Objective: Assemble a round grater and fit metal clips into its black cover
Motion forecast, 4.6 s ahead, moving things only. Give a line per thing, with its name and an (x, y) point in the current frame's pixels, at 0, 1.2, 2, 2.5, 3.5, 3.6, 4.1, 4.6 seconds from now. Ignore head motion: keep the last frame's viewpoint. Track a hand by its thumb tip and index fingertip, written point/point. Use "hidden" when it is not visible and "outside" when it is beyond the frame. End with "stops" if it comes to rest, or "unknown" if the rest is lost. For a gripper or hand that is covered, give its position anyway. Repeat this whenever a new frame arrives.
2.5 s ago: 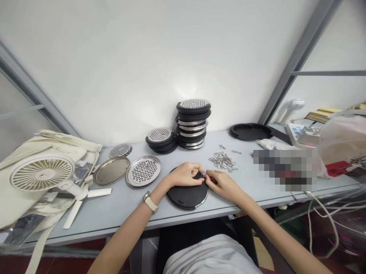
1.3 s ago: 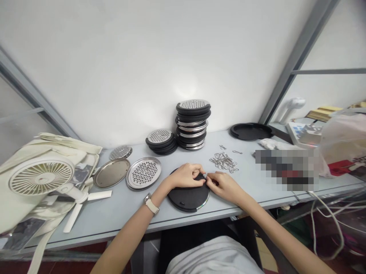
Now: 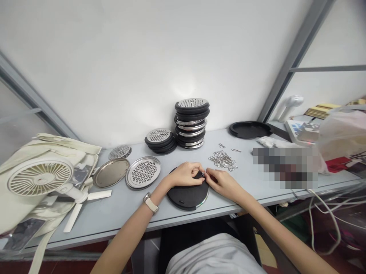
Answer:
right hand: (206, 175)/(209, 182) (214, 185)/(214, 186) (206, 175)/(211, 181) (209, 180)/(213, 184) (207, 178)/(213, 185) (207, 178)/(213, 185) stops

